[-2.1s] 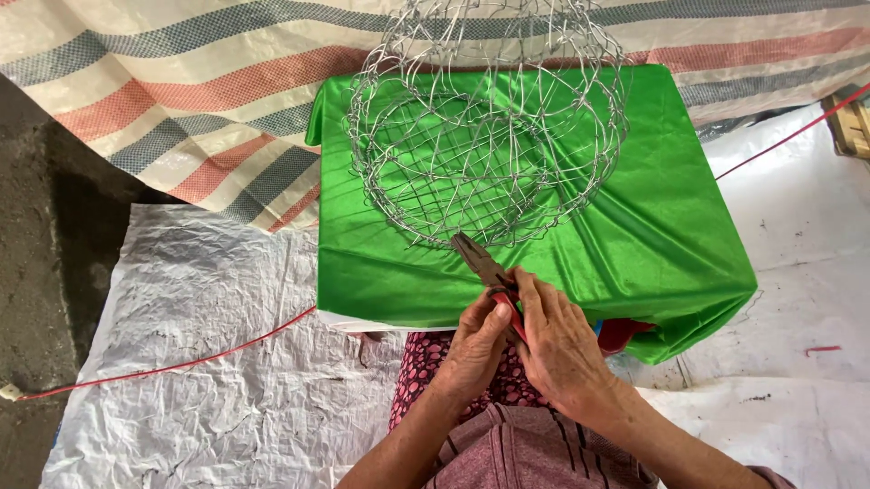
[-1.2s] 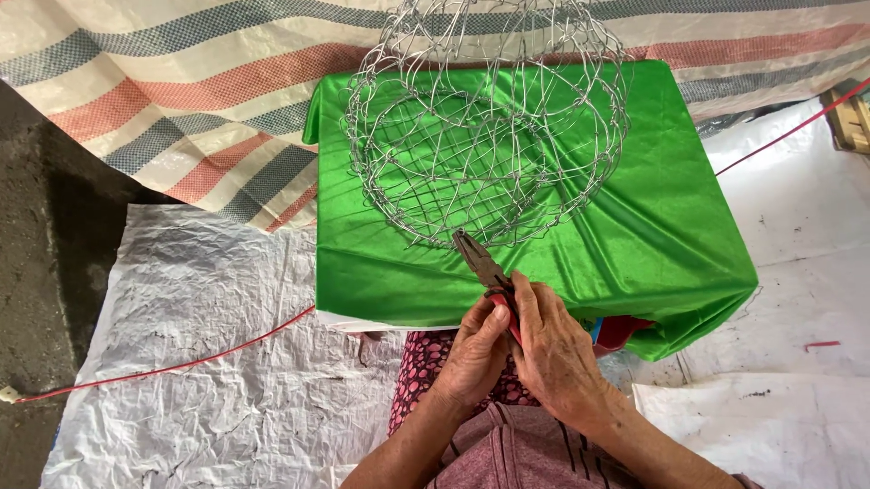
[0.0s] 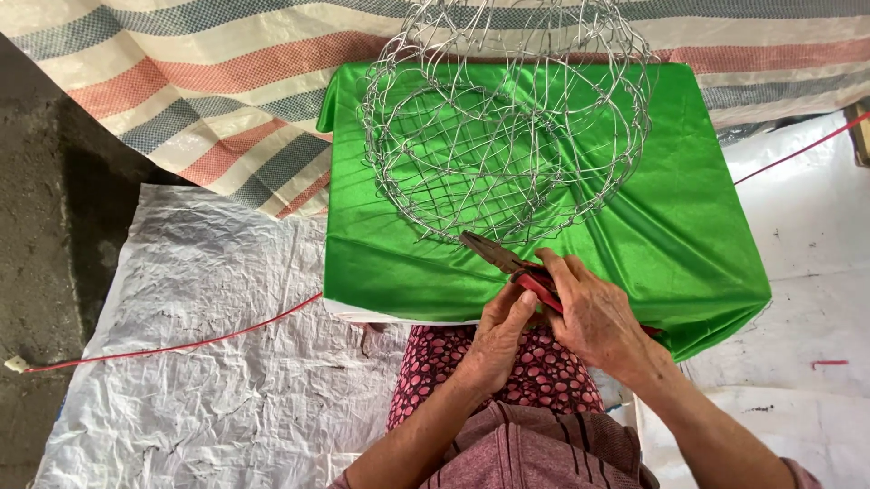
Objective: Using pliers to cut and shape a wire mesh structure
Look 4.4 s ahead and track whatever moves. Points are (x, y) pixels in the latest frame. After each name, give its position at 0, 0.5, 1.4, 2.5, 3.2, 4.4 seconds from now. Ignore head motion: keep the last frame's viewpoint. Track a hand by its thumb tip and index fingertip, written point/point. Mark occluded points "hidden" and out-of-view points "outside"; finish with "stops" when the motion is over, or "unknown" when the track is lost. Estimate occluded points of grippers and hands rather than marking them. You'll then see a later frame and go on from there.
red and black pliers: (523, 274) (522, 269) (518, 269) (520, 281) (520, 327) (474, 351)
left hand: (534, 293)/(535, 267) (454, 263)/(423, 234) (446, 260)/(419, 236) (436, 237)/(429, 206) (544, 384)/(552, 353) (463, 380)/(470, 398)
right hand: (543, 304)/(537, 250) (544, 296)/(542, 262) (539, 297)/(542, 263) (522, 312)/(539, 273) (547, 334)/(537, 339) (490, 427)/(469, 382)

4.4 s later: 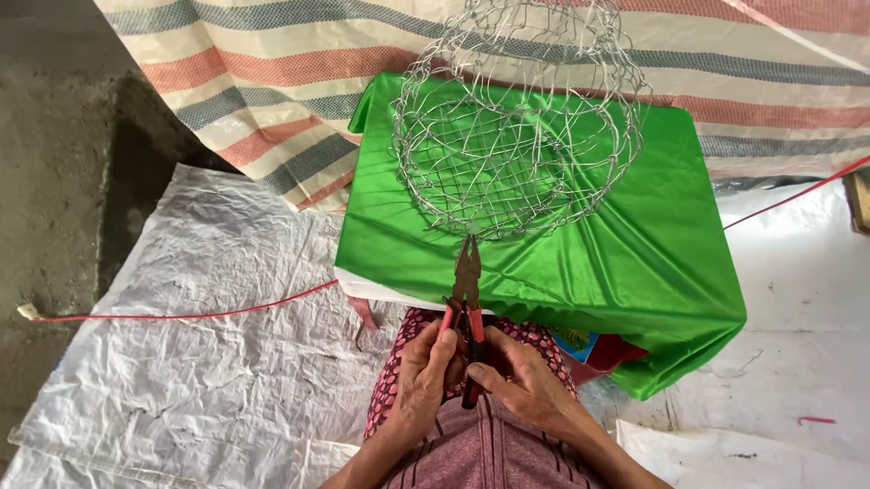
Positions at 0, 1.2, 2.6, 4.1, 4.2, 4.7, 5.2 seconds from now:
red and black pliers: (465, 306) (456, 207) (468, 208) (456, 226) (456, 226) (465, 230) (471, 223)
wire mesh basket: (517, 120) (517, 120) (517, 120) (517, 120) (517, 120) (520, 89) (576, 45)
left hand: (451, 332)/(456, 350) (443, 218)/(460, 246) (456, 203)/(495, 211) (440, 225)/(486, 224) (441, 222)/(487, 224) (441, 234)/(482, 250) (336, 187)/(361, 189)
right hand: (470, 367)/(456, 333) (482, 244)/(472, 251) (483, 254)/(475, 256) (478, 261)/(452, 256) (474, 260)/(451, 262) (486, 251)/(466, 247) (502, 250)/(490, 243)

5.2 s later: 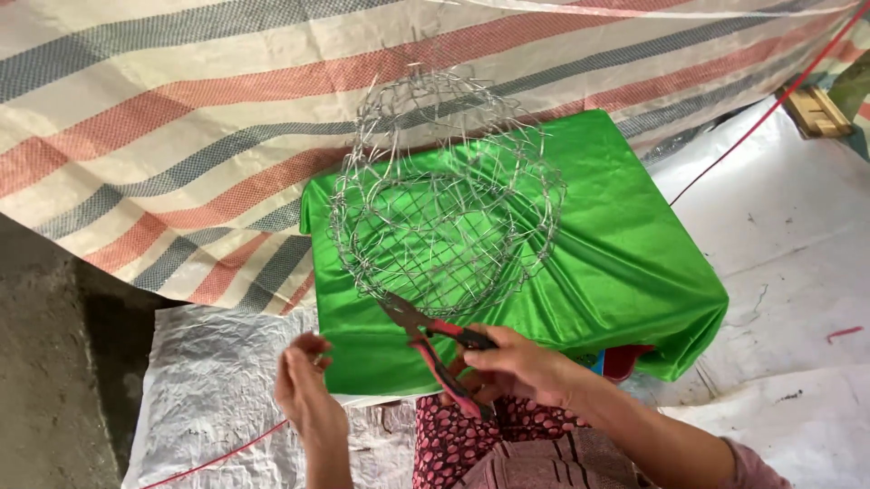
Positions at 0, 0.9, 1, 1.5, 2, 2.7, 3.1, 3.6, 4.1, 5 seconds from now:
red and black pliers: (430, 340) (487, 368) (560, 325) (628, 132) (570, 105) (598, 77) (583, 46) (606, 41) (583, 64) (587, 116)
wire mesh basket: (444, 193) (444, 193) (444, 193) (451, 194) (443, 194) (436, 175) (438, 174) (460, 171) (445, 187) (455, 172)
left hand: (291, 352)/(316, 341) (289, 250)/(307, 235) (299, 239)/(314, 223) (311, 210)/(329, 213) (311, 199)/(313, 202) (277, 152)/(313, 168) (287, 190)/(315, 201) (310, 181)/(334, 194) (330, 203)/(338, 210) (355, 175)/(364, 176)
right hand: (466, 363)/(456, 348) (549, 398)/(486, 359) (597, 364)/(544, 339) (619, 178)/(621, 154) (566, 134)/(566, 123) (589, 107)/(592, 104) (573, 74)/(579, 67) (596, 68)/(603, 61) (576, 86)/(577, 81) (566, 162)/(575, 154)

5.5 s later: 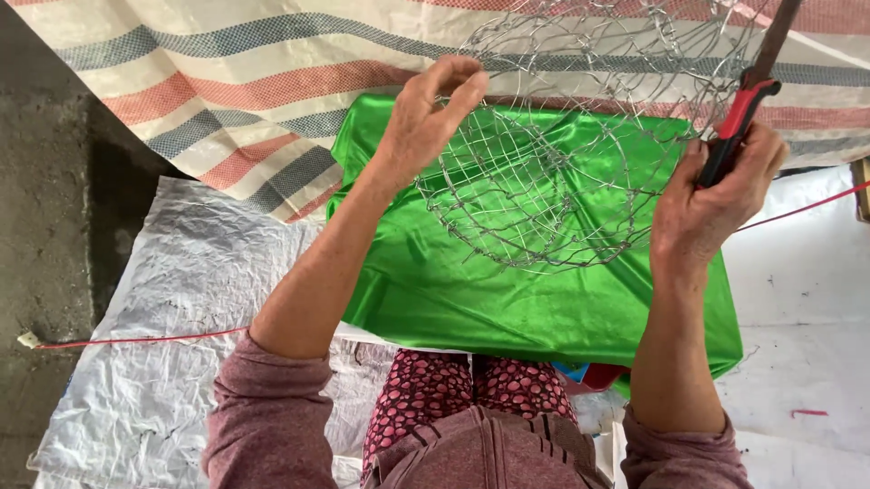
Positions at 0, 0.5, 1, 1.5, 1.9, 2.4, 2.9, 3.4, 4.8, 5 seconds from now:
red and black pliers: (749, 95) (709, 86) (699, 80) (609, 62) (559, 46) (551, 108) (639, 188) (622, 284) (635, 197) (629, 193)
wire mesh basket: (571, 133) (553, 120) (544, 110) (502, 113) (495, 120) (498, 144) (513, 153) (513, 153) (529, 149) (521, 147)
left hand: (481, 83)/(485, 77) (343, 136)/(324, 133) (315, 92)/(306, 87) (406, 347)/(400, 309) (388, 341)/(388, 319) (370, 341)/(373, 343) (412, 301)/(407, 284) (487, 270)/(485, 255) (492, 227)/(476, 220) (491, 227)/(476, 220)
right hand: (707, 151)/(727, 139) (673, 141)/(693, 126) (661, 145)/(672, 120) (601, 110)/(615, 82) (566, 98)/(570, 69) (561, 169)/(562, 142) (610, 252)/(614, 226) (635, 334)/(614, 299) (662, 246)/(652, 218) (662, 238)/(650, 217)

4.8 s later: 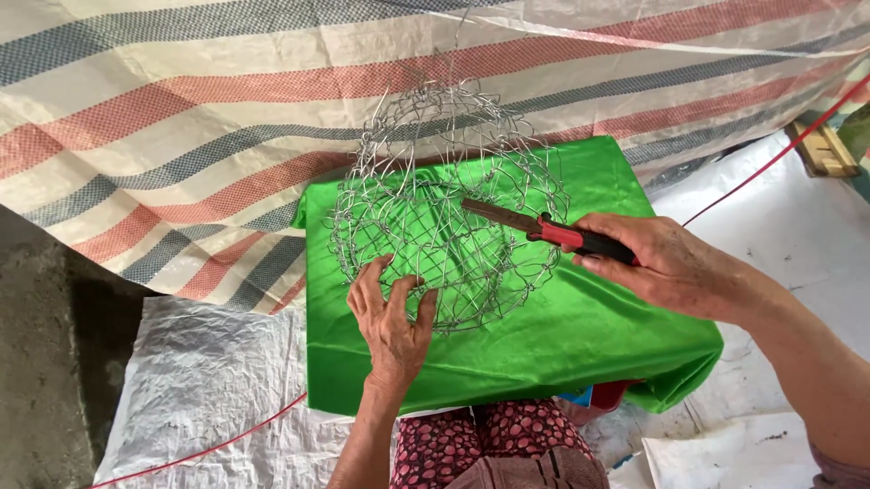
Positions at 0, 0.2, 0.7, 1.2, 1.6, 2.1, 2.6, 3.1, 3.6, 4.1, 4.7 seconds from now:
red and black pliers: (548, 231) (541, 229) (544, 220) (547, 219) (548, 223) (552, 231) (548, 226) (543, 227) (551, 264) (508, 338) (480, 342)
left hand: (433, 287)/(419, 283) (433, 286)/(418, 283) (434, 287)/(416, 290) (435, 285)/(415, 292) (435, 286)/(415, 293) (437, 286)/(416, 292) (435, 287)/(414, 293) (435, 285)/(414, 295) (434, 284)/(416, 287) (456, 358)/(471, 349) (461, 358)/(485, 373)
right hand: (582, 269)/(569, 245) (578, 263)/(566, 245) (593, 249)/(573, 210) (617, 242)/(574, 202) (597, 253)/(568, 205) (593, 253)/(564, 225) (598, 259)/(567, 216) (594, 243)/(580, 213) (577, 306)/(557, 292) (533, 383)/(506, 355) (509, 380)/(496, 402)

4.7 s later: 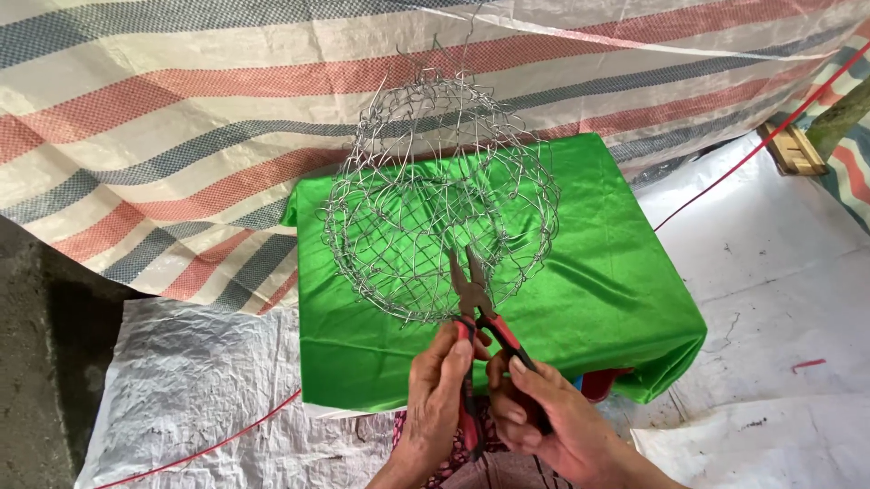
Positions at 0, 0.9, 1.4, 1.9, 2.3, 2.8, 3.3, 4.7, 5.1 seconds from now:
red and black pliers: (480, 326) (470, 309) (471, 306) (475, 348) (516, 378) (574, 359) (568, 367) (542, 337) (527, 347)
left hand: (462, 341)/(486, 356) (459, 311)/(459, 339) (460, 310)/(463, 339) (469, 365)/(484, 379) (473, 378)/(473, 379) (414, 313)/(393, 300) (435, 313)/(408, 293) (443, 287)/(450, 269) (445, 287)/(451, 269)
right hand: (509, 362)/(496, 385) (496, 342)/(472, 361) (493, 337)/(468, 360) (482, 406)/(473, 403) (530, 416)/(516, 417) (586, 399)/(577, 406) (581, 402)/(569, 399) (556, 373)/(544, 368) (552, 379)/(540, 387)

